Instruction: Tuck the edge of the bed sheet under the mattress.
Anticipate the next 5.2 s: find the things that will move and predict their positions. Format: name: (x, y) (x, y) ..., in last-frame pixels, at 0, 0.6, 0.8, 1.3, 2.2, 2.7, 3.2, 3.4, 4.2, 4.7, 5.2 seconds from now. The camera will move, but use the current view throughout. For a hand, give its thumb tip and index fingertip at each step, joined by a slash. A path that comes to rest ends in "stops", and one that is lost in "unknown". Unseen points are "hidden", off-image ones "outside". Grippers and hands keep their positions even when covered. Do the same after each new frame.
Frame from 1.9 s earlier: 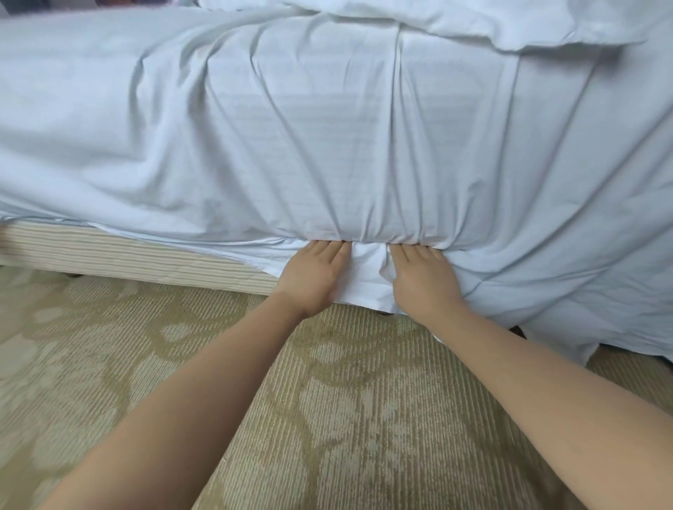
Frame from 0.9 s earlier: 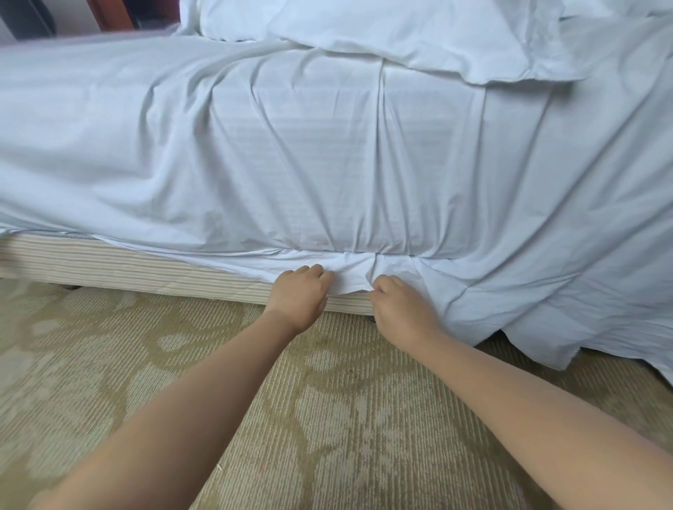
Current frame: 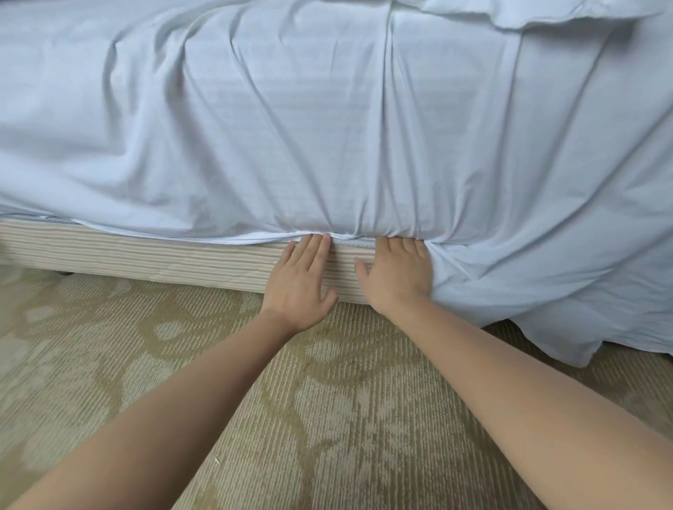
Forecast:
white bed sheet: (352, 137) (345, 135) (344, 136) (322, 132) (308, 135) (293, 131) (283, 126) (275, 125) (270, 126) (271, 124) (297, 131)
left hand: (335, 283)/(323, 233) (309, 259)/(320, 228) (285, 261)/(290, 227) (264, 282)/(265, 227) (220, 260)/(218, 244) (213, 261)/(203, 225) (207, 245)/(213, 226) (184, 250)/(189, 241) (202, 260)/(199, 227) (211, 253)/(212, 225) (243, 258)/(256, 216)
right hand: (361, 254)/(382, 230) (369, 272)/(376, 229) (344, 276)/(334, 229) (306, 267)/(301, 216) (297, 271)/(292, 219) (259, 268)/(245, 219) (247, 270)/(232, 220) (235, 270)/(229, 220) (216, 257)/(209, 214) (242, 276)/(228, 225) (313, 269)/(300, 223)

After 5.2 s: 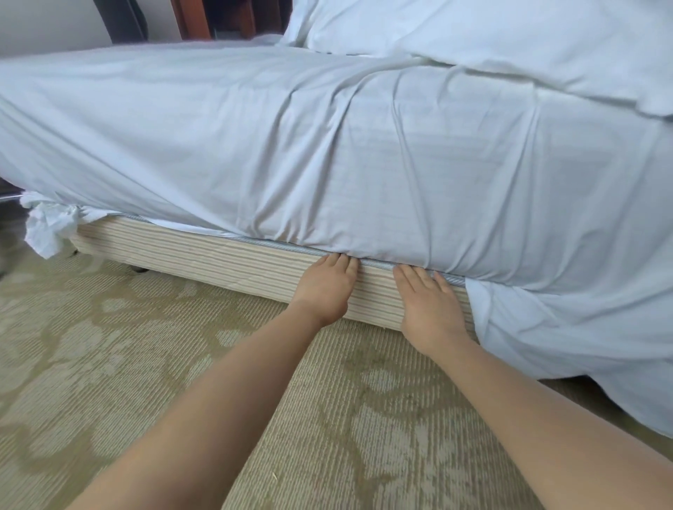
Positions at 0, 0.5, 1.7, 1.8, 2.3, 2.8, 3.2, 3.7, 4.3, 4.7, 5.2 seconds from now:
white bed sheet: (410, 174) (453, 180) (533, 200) (537, 199) (534, 202) (560, 203) (576, 202) (579, 198) (575, 203) (571, 198) (581, 199)
left hand: (340, 280)/(355, 243) (423, 300)/(447, 261) (481, 329)/(515, 306) (477, 331)/(509, 318) (519, 320)/(528, 325) (560, 326)/(558, 307) (577, 340)/(562, 323) (559, 333)/(545, 317) (552, 340)/(564, 282) (553, 327)/(565, 280) (545, 333)/(566, 285)
right hand: (406, 299)/(397, 255) (475, 322)/(480, 268) (555, 341)/(551, 307) (566, 363)/(568, 353) (560, 315)/(549, 311) (652, 313)/(644, 310) (629, 323)/(630, 334) (622, 299)/(628, 311) (627, 347)/(607, 314) (576, 315)/(573, 282) (624, 323)/(615, 302)

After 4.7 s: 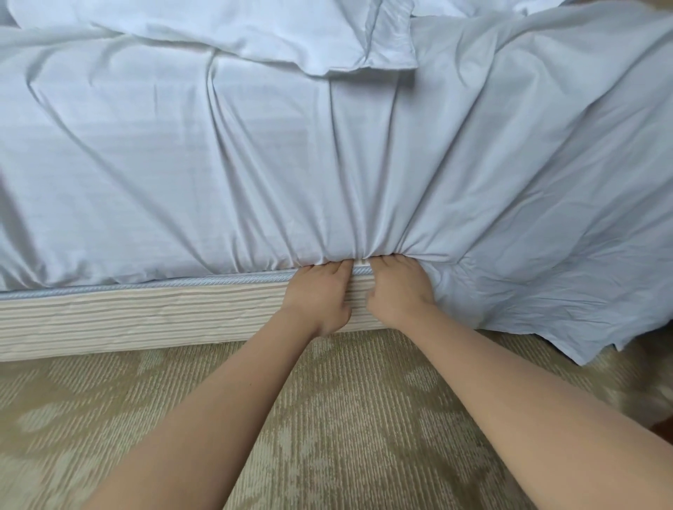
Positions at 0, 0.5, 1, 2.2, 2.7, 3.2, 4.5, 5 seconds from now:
white bed sheet: (336, 168) (343, 168) (360, 167) (447, 154) (451, 155) (468, 156) (494, 152) (511, 144)
left hand: (349, 297)/(353, 248) (341, 306)/(350, 254) (384, 305)/(399, 259) (446, 293)/(464, 255) (445, 290)/(462, 267) (489, 290)/(511, 246) (494, 254)/(514, 236) (528, 215)/(498, 193)
right hand: (369, 278)/(365, 247) (405, 275)/(401, 256) (443, 286)/(436, 258) (474, 274)/(461, 270) (494, 265)/(462, 278) (618, 240)/(600, 236) (531, 255)/(529, 267) (574, 227)/(620, 208)

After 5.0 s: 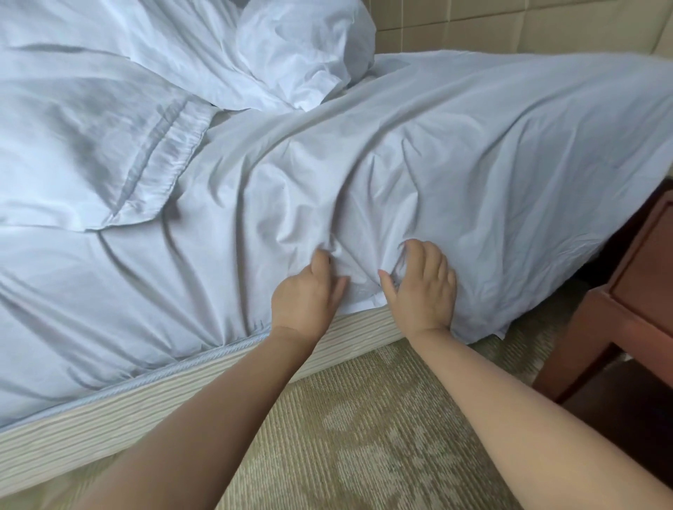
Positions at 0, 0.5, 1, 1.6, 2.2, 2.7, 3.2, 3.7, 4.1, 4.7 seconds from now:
white bed sheet: (316, 216) (324, 206) (344, 191) (382, 167) (364, 181) (362, 180) (355, 183) (346, 189) stops
left hand: (342, 272)/(319, 256) (379, 248)/(354, 262) (378, 248)/(365, 251) (379, 264)/(379, 261) (371, 316)/(387, 285) (353, 314)/(370, 310) (355, 329)/(359, 284) (344, 332)/(343, 290) (347, 335)/(347, 316) (352, 341)/(359, 296)
right hand: (388, 269)/(413, 248) (469, 281)/(470, 280) (435, 224)/(456, 226) (442, 267)/(425, 247) (412, 301)/(395, 272) (414, 311)/(396, 272) (390, 322)/(365, 284) (369, 310)/(354, 285) (401, 342)/(388, 328) (371, 315)/(359, 281)

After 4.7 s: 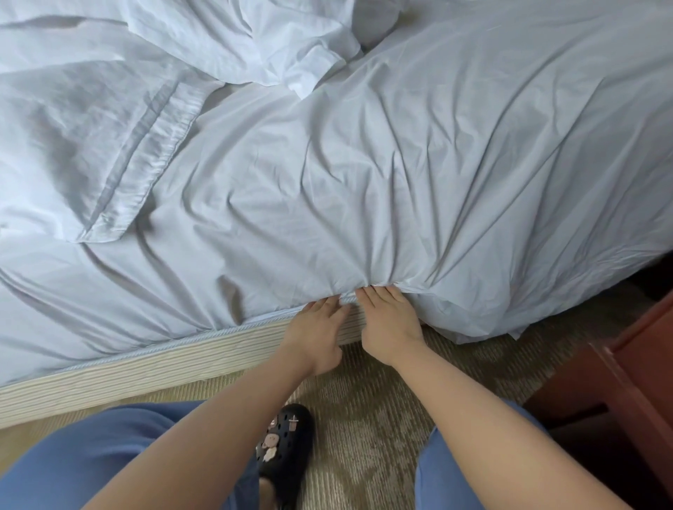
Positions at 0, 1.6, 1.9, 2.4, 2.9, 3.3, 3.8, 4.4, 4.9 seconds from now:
white bed sheet: (347, 184) (367, 179) (371, 175) (371, 171) (368, 174) (370, 175) (371, 175) (373, 175) (377, 164)
left hand: (337, 340)/(352, 294) (404, 299)/(430, 281) (414, 313)/(446, 281) (429, 291)/(464, 270) (414, 296)/(436, 278) (405, 293)/(414, 280) (396, 310)/(427, 291) (389, 322)/(409, 299) (432, 276)/(421, 274)
right hand: (361, 314)/(354, 278) (533, 243)/(555, 230) (513, 254)/(525, 257) (478, 277)/(473, 270) (491, 274)/(497, 278) (456, 294)/(442, 268) (450, 330)/(435, 298) (450, 289)/(440, 261) (493, 290)/(493, 259)

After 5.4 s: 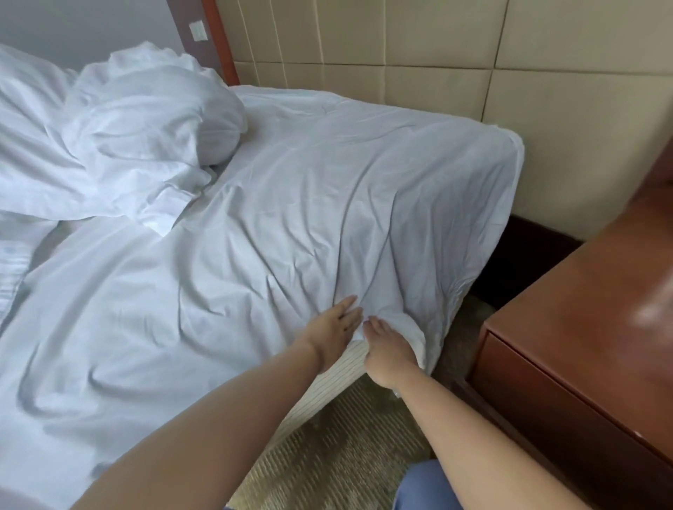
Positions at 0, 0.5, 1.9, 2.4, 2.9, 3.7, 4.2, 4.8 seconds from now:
white bed sheet: (252, 258) (268, 247) (263, 250) (267, 243) (269, 241) (290, 218) (309, 205) (314, 87)
left hand: (333, 347)/(358, 325) (331, 347)/(349, 329) (329, 353)/(363, 331) (332, 355)/(365, 329) (337, 352)/(356, 330) (362, 315)/(396, 291) (393, 282)/(415, 264) (410, 148)/(423, 164)
right hand: (371, 345)/(366, 312) (373, 324)/(367, 308) (385, 342)/(376, 306) (380, 344)/(382, 315) (379, 328)/(376, 304) (400, 307)/(399, 299) (418, 304)/(425, 300) (452, 200)/(452, 200)

